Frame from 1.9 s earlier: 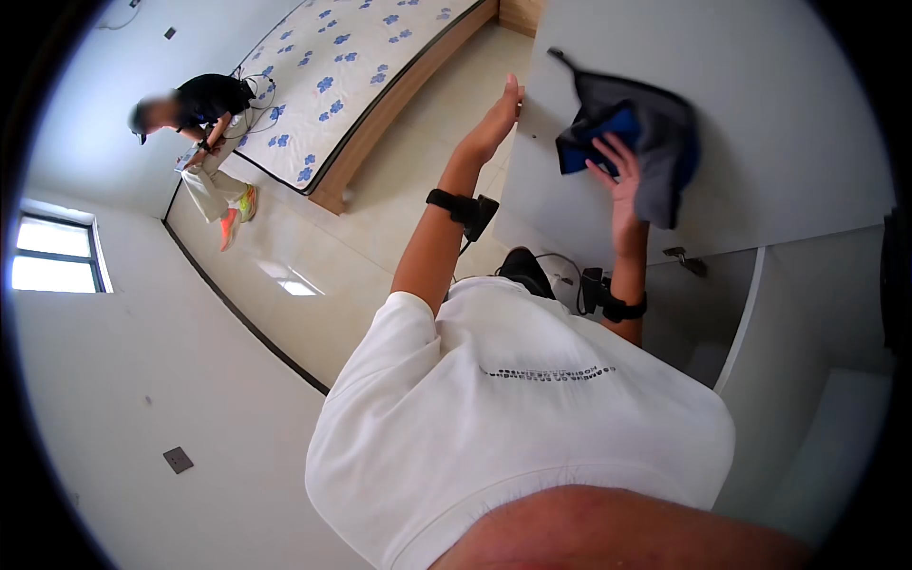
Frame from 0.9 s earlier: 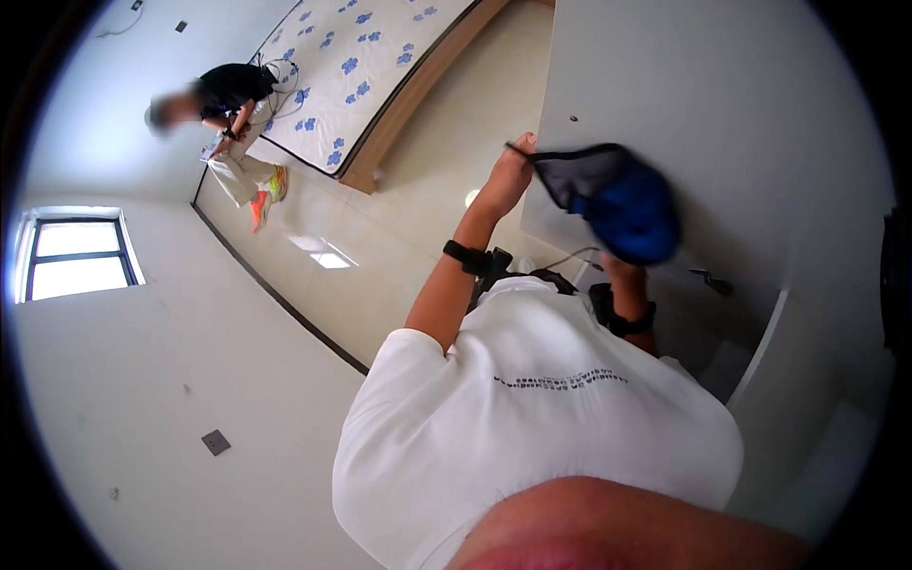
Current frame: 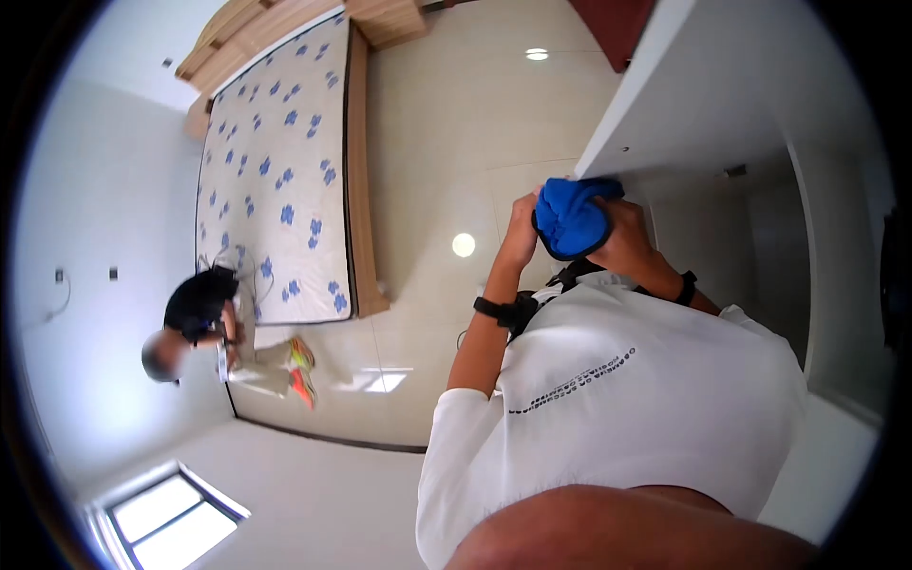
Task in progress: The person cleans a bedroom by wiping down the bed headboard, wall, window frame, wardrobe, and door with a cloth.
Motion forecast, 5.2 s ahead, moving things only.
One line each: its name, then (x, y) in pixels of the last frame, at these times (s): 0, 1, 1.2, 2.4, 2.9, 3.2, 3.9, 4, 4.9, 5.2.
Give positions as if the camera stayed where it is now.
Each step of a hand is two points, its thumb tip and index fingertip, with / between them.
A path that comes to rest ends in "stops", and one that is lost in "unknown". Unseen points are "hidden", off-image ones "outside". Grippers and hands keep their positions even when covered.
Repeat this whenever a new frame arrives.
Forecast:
blue and gray cleaning cloth: (573, 215) (419, 155) (411, 95) outside outside outside outside outside outside outside
white wardrobe door: (712, 100) (706, 174) (706, 174) hidden hidden hidden hidden hidden hidden hidden
left hand: (539, 185)/(563, 190) (78, 301)/(62, 266) (76, 214)/(65, 184) (161, 10)/(155, 3) outside outside outside outside outside outside
right hand: (577, 232)/(581, 209) (419, 172)/(418, 161) (409, 113)/(410, 99) outside outside outside outside outside outside outside

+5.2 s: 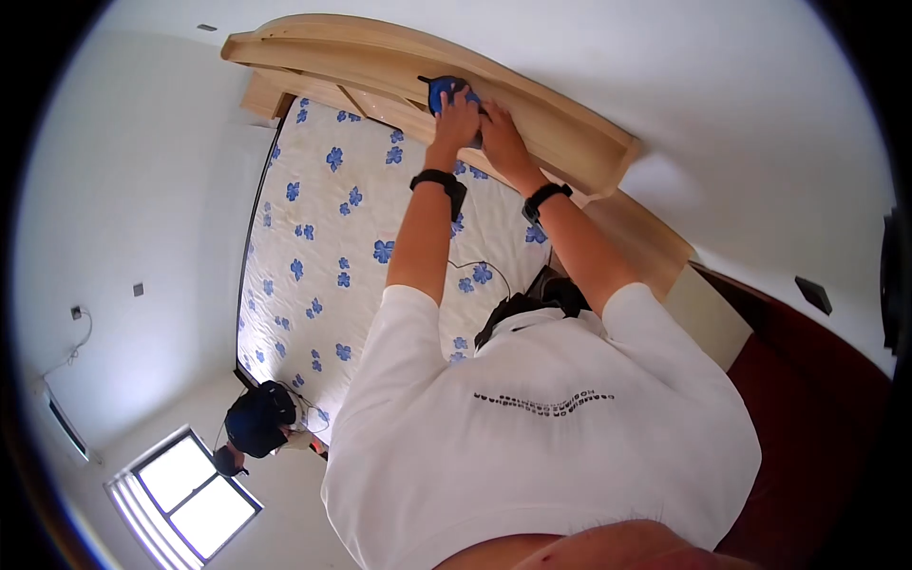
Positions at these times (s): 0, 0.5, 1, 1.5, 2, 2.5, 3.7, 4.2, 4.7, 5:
blue and gray cleaning cloth: (453, 100) (510, 129) (600, 175) (597, 161) (598, 184) (598, 209) (608, 167) (589, 191) (563, 170) (515, 136)
left hand: (475, 109)/(472, 102) (521, 128)/(522, 121) (593, 187)/(594, 177) (594, 168)/(597, 158) (592, 188)/(588, 176) (600, 209)/(586, 216) (604, 170)/(598, 133) (581, 210)/(585, 168) (569, 196)/(563, 156) (518, 158)/(514, 128)
right hand: (483, 123)/(477, 110) (545, 165)/(543, 157) (635, 189)/(640, 183) (631, 156)/(629, 171) (629, 167)/(626, 181) (631, 158)/(627, 167) (640, 144)/(636, 154) (614, 181)/(616, 198) (576, 168)/(577, 149) (526, 146)/(518, 129)

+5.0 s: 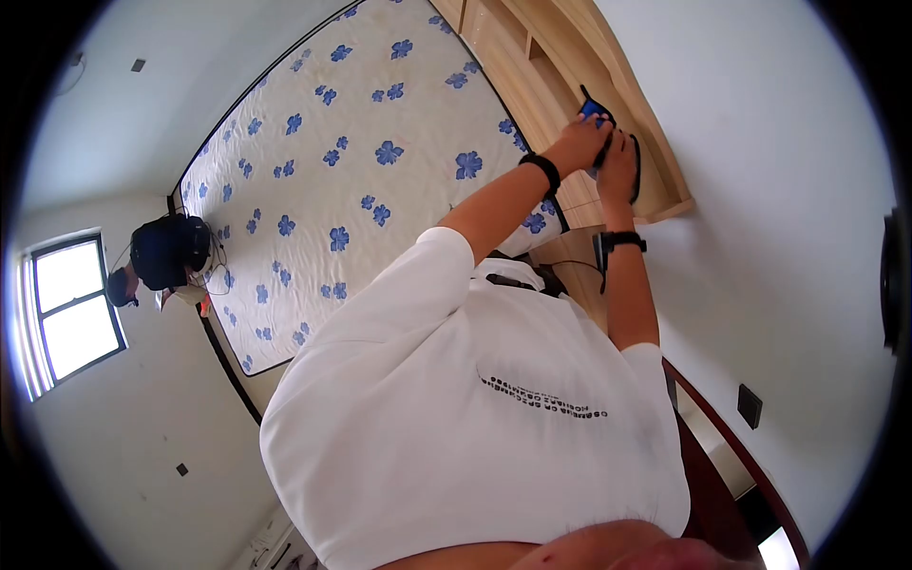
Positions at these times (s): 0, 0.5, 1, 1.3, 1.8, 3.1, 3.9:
blue and gray cleaning cloth: (606, 131) (599, 133) (589, 95) (607, 137) (597, 103) (636, 179) (624, 230)
left hand: (592, 149)/(607, 125) (583, 148)/(597, 111) (577, 107)/(589, 77) (590, 148)/(606, 105) (592, 123)/(604, 88) (619, 194)/(638, 172) (615, 215)/(604, 223)
right hand: (610, 144)/(615, 128) (606, 161)/(617, 132) (584, 116)/(599, 86) (597, 167)/(624, 139) (587, 135)/(609, 104) (625, 213)/(638, 177) (635, 218)/(669, 209)

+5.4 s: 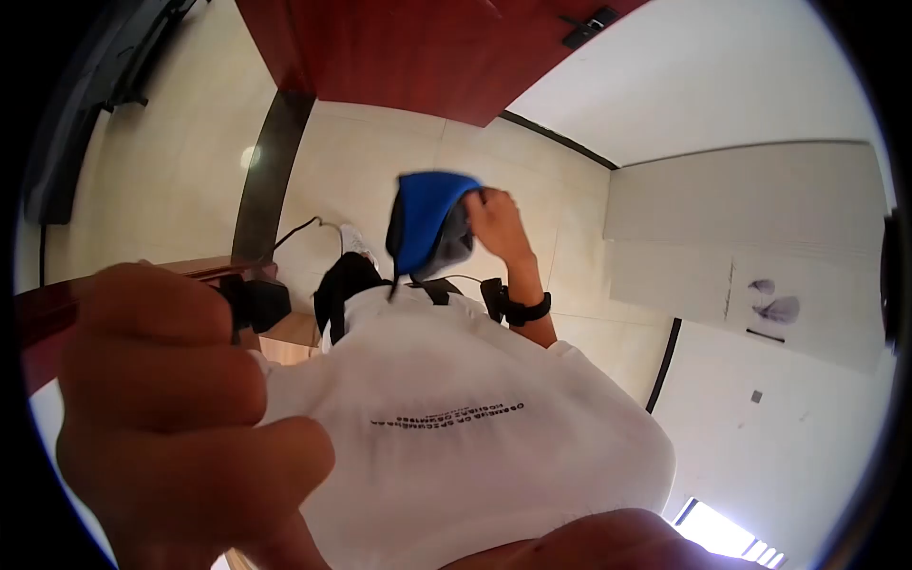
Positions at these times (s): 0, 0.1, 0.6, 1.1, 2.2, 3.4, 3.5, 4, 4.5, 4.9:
blue and gray cleaning cloth: (432, 221) (442, 179) (479, 34) outside outside outside outside (137, 49) hidden hidden
left hand: outside/(260, 467) (206, 469)/(150, 310) outside outside outside outside outside (129, 42)/(134, 40) (82, 83)/(89, 82) unknown
right hand: (460, 197)/(460, 203) (468, 153)/(473, 169) (486, 33)/(482, 58) outside outside outside outside (150, 35)/(158, 34) unknown

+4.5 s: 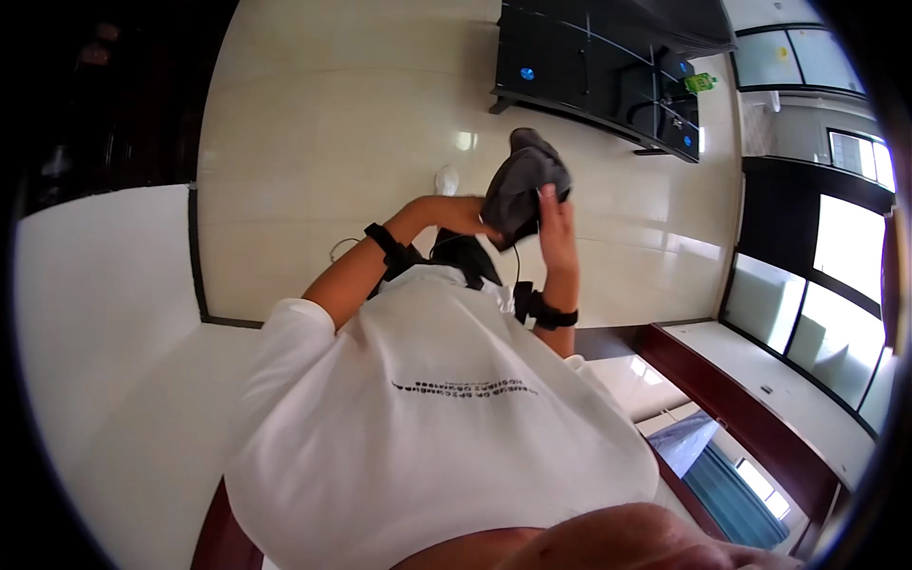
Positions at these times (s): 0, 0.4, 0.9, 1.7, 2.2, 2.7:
blue and gray cleaning cloth: (523, 185) (482, 22) outside outside outside outside
left hand: (492, 240)/(496, 228) (437, 46)/(450, 11) outside outside outside outside
right hand: (541, 185)/(528, 174) (505, 10)/(501, 31) outside outside outside outside

